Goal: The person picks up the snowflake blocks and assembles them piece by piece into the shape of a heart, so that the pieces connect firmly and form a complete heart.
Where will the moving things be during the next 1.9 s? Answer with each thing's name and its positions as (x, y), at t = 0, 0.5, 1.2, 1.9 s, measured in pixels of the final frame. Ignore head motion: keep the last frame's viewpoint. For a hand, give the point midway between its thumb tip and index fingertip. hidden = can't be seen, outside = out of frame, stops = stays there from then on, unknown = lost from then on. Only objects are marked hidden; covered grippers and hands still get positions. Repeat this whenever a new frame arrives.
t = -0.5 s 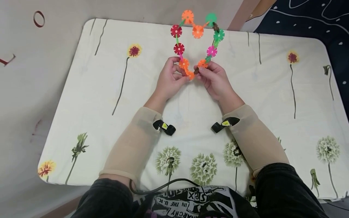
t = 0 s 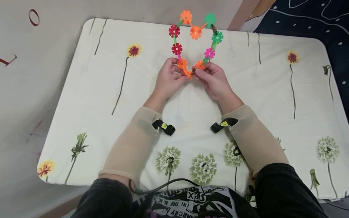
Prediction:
colorful snowflake block heart: (195, 45) (193, 45) (189, 55) (187, 59)
left hand: (180, 69) (181, 68) (176, 63) (172, 60)

